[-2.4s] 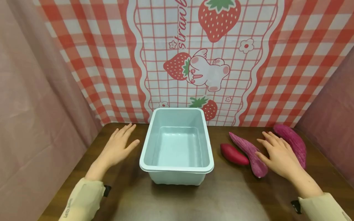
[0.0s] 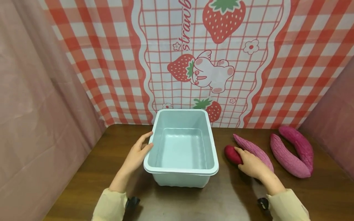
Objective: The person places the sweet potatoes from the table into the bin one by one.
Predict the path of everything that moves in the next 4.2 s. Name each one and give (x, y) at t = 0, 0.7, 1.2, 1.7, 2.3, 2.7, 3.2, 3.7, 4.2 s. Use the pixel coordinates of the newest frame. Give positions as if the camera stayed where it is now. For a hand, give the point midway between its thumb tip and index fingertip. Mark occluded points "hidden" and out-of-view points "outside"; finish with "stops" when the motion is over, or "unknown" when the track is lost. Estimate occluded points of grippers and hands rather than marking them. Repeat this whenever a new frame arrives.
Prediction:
small dark red sweet potato: (234, 155) (234, 155) (234, 152) (234, 149) (235, 141) (235, 139) (231, 136) (225, 131) (216, 126)
right hand: (239, 156) (238, 155) (238, 152) (240, 149) (241, 142) (241, 140) (238, 137) (232, 133) (225, 128)

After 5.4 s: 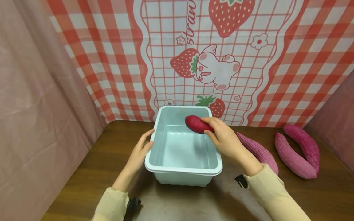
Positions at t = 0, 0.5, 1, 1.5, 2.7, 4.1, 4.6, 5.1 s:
small dark red sweet potato: (197, 125) (190, 131) (186, 139) (185, 141) (187, 154) (185, 161) stops
right hand: (205, 126) (198, 131) (193, 138) (191, 139) (192, 151) (189, 157) (193, 161) (195, 161)

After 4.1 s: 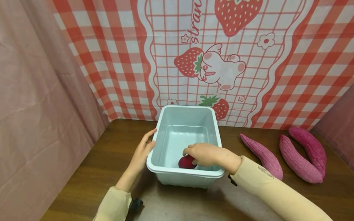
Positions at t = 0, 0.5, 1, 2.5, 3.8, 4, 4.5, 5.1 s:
right hand: (191, 158) (196, 162) (197, 162) (198, 162) (198, 163) (197, 162) (197, 161) (196, 159)

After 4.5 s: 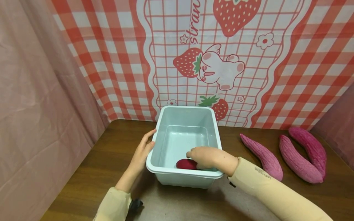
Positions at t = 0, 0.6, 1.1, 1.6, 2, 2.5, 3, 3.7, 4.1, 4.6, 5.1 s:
small dark red sweet potato: (187, 165) (189, 167) (199, 169) stops
right hand: (196, 161) (195, 159) (193, 155) (189, 150) (190, 143) (190, 140) (196, 139) (214, 138) (224, 139) (235, 142) (245, 144)

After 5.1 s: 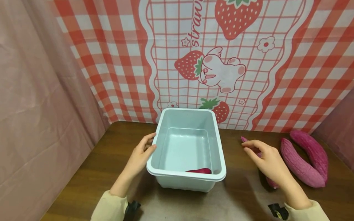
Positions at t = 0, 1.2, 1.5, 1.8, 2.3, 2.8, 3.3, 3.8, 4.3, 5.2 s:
right hand: (246, 146) (262, 150) (263, 151) (265, 151) (266, 152) (266, 157) (266, 158) (268, 159) stops

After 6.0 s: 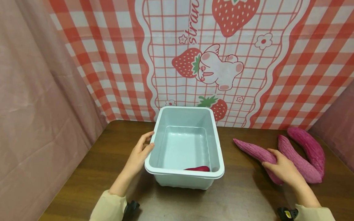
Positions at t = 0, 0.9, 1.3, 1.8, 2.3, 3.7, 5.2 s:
long pink sweet potato with a pointed tip: (262, 155) (262, 153) (261, 151) (261, 149) (262, 146) (264, 139) (258, 141)
right hand: (267, 155) (267, 153) (266, 151) (267, 149) (268, 146) (270, 140) (263, 142)

